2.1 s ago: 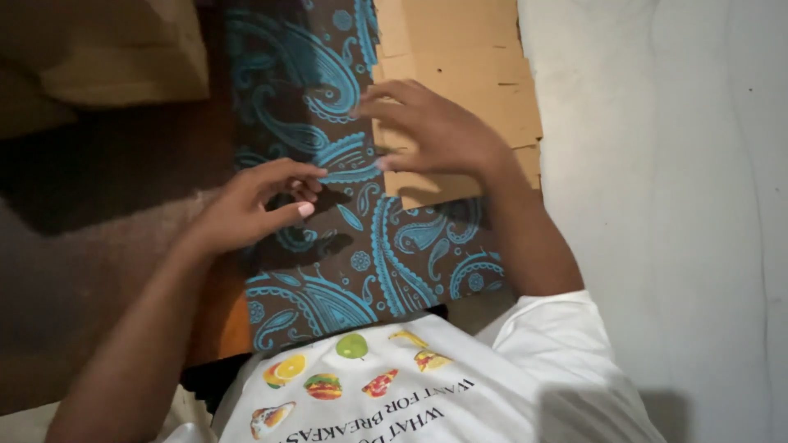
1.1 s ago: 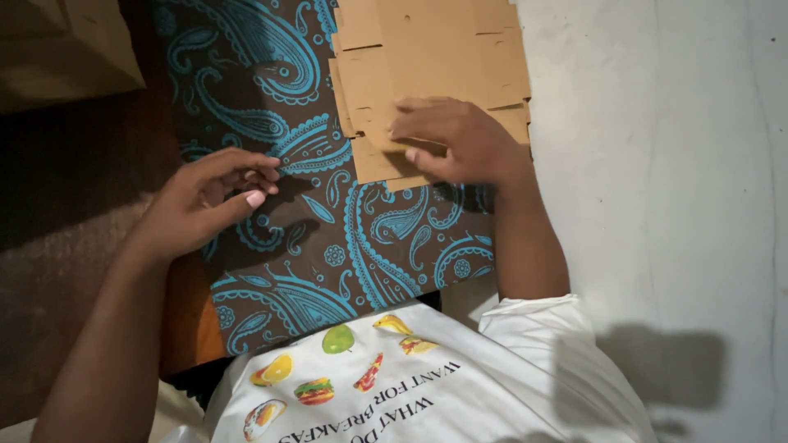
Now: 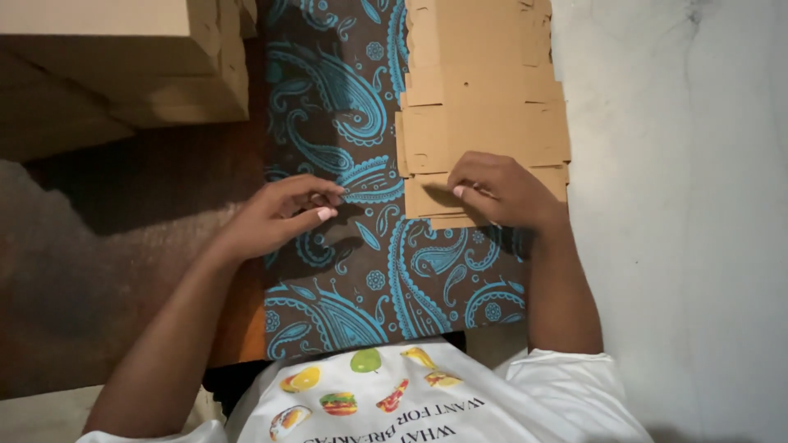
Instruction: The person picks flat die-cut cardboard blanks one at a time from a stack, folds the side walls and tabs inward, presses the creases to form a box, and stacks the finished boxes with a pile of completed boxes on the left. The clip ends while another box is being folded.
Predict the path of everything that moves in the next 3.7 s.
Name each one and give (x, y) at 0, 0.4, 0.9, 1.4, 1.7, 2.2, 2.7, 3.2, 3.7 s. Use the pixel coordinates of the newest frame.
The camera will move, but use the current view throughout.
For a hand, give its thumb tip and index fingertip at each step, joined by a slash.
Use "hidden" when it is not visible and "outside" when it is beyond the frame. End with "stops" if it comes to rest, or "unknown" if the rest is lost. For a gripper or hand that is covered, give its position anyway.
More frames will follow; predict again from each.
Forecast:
brown die-cut cardboard box blank: (484, 86) (474, 61) (491, 45) (670, 62) (482, 82) (376, 179) stops
left hand: (325, 217)/(340, 190) (416, 236)/(433, 203) (450, 229)/(464, 187) (442, 224)/(461, 182) (359, 121)/(366, 117) (312, 85)/(329, 78) (316, 79)/(314, 85) (321, 62)/(307, 82) (318, 67)/(323, 70)
right hand: (458, 189)/(453, 186) (505, 139)/(502, 134) (556, 132)/(560, 121) outside (633, 168)/(694, 150) (508, 148)/(511, 119) outside (545, 423)/(523, 391) (414, 90)/(425, 78)

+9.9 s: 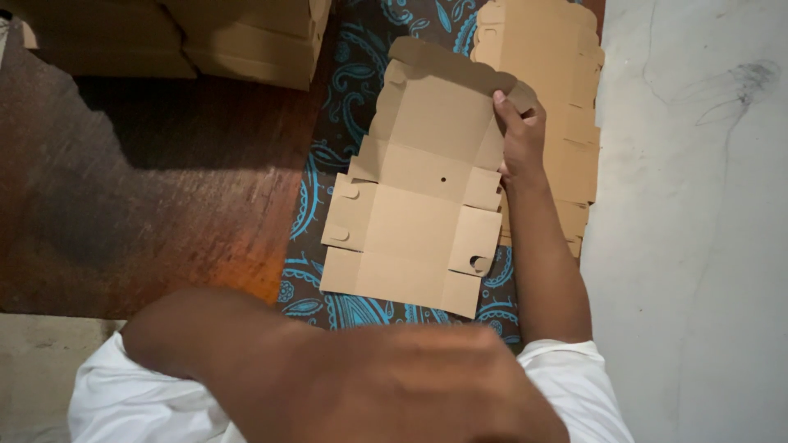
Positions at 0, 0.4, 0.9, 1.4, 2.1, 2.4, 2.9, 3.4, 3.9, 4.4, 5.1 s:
brown die-cut cardboard box blank: (424, 178) (425, 176) (422, 176) (417, 175) (411, 188) (412, 194) (416, 191) (415, 176) (406, 175) (421, 159) (429, 157)
left hand: outside (389, 171)/(394, 166) (382, 61)/(395, 56) (384, 74)/(390, 65) (389, 80)/(405, 70) (389, 89)/(386, 73) (382, 67)/(405, 70) (394, 99)/(402, 95) (396, 92)/(399, 91) (402, 110)/(405, 110) (394, 117)/(394, 126)
right hand: (501, 99)/(500, 91) (506, 96)/(505, 84) (491, 100)/(502, 86) (481, 103)/(500, 97) (478, 108)/(470, 95) (472, 111)/(485, 87) (489, 97)/(487, 85) (508, 95)/(496, 85) (461, 118)/(470, 133) (473, 115)/(482, 133) (472, 123)/(488, 141)

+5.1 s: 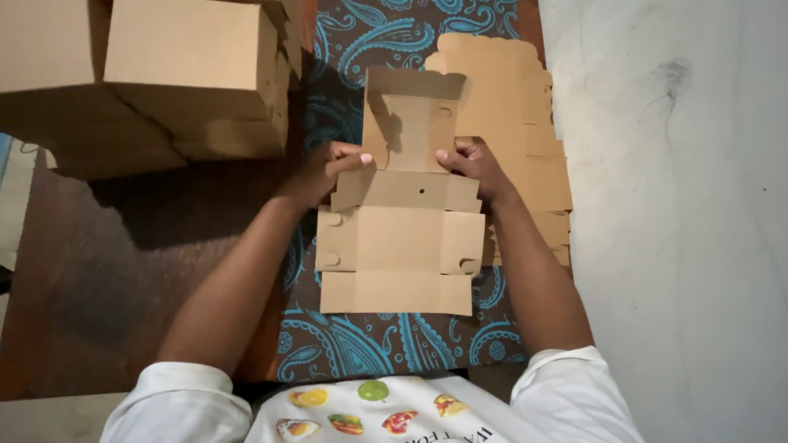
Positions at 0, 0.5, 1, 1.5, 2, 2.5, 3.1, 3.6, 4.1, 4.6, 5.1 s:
brown die-cut cardboard box blank: (404, 192) (403, 166) (401, 159) (401, 149) (401, 97) (402, 99) (428, 77) (390, 71) (381, 88) (405, 187) (393, 182)
left hand: (365, 161)/(367, 169) (371, 159)/(357, 175) (364, 154)/(352, 171) (359, 139)/(350, 166) (357, 148)/(354, 164) (353, 146)/(354, 161) (365, 168)/(371, 171) (362, 149)/(353, 164) (361, 158)/(356, 152) (313, 200)/(317, 186) (358, 111)/(369, 99)
right hand: (438, 154)/(457, 167) (454, 133)/(463, 147) (439, 144)/(452, 161) (433, 153)/(460, 171) (443, 180)/(453, 139) (428, 154)/(436, 169) (446, 136)/(441, 148) (431, 149)/(429, 158) (422, 166)/(433, 173) (472, 150)/(467, 149) (422, 113)/(415, 109)

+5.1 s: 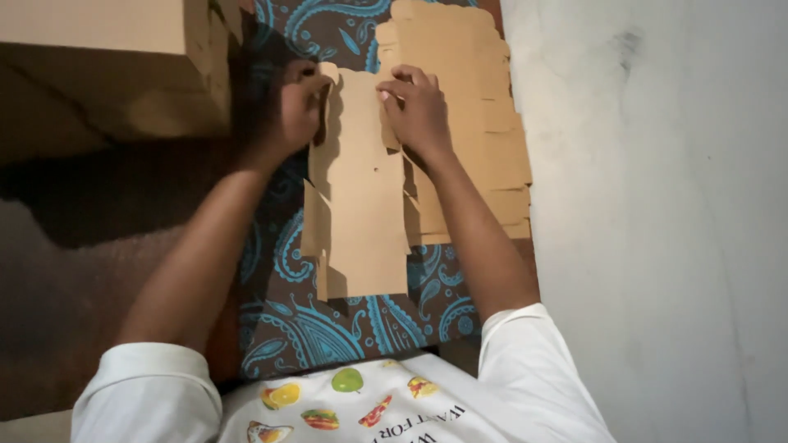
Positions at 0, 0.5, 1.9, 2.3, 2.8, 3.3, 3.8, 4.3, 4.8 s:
brown die-cut cardboard box blank: (359, 172) (364, 196) (359, 196) (358, 184) (355, 180) (353, 178) (364, 162) (372, 127) (359, 112)
left hand: (319, 99)/(329, 87) (330, 109)/(326, 85) (324, 100)/(334, 88) (310, 99)/(331, 89) (316, 104)/(326, 71) (325, 105)/(330, 99) (330, 121)/(337, 125) (311, 89)/(329, 103) (320, 100)/(327, 94)
right hand: (386, 100)/(379, 96) (383, 110)/(381, 75) (392, 101)/(387, 106) (406, 106)/(383, 92) (394, 106)/(385, 70) (387, 108)/(393, 111) (405, 88)/(402, 88) (392, 100)/(395, 88) (397, 94)/(406, 103)

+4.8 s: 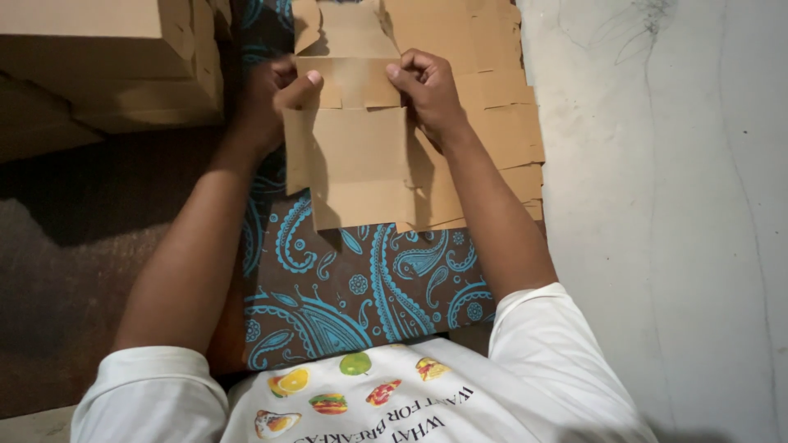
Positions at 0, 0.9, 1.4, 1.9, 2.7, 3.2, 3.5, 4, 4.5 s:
brown die-cut cardboard box blank: (352, 92) (349, 93) (346, 93) (347, 99) (349, 105) (346, 105) (347, 104) (349, 107) (349, 110)
left hand: (312, 81)/(320, 75) (315, 90)/(313, 46) (308, 73)/(313, 58) (310, 79)/(316, 53) (303, 81)/(311, 61) (298, 78)/(311, 69) (304, 77)/(318, 69) (314, 84)/(323, 67) (308, 89)/(321, 83)
right hand: (391, 72)/(400, 81) (386, 71)/(394, 30) (388, 72)/(377, 58) (390, 80)/(386, 59) (389, 79)/(385, 60) (390, 75)/(385, 80) (389, 74)/(385, 82) (384, 80)/(382, 76) (386, 82)/(383, 87)

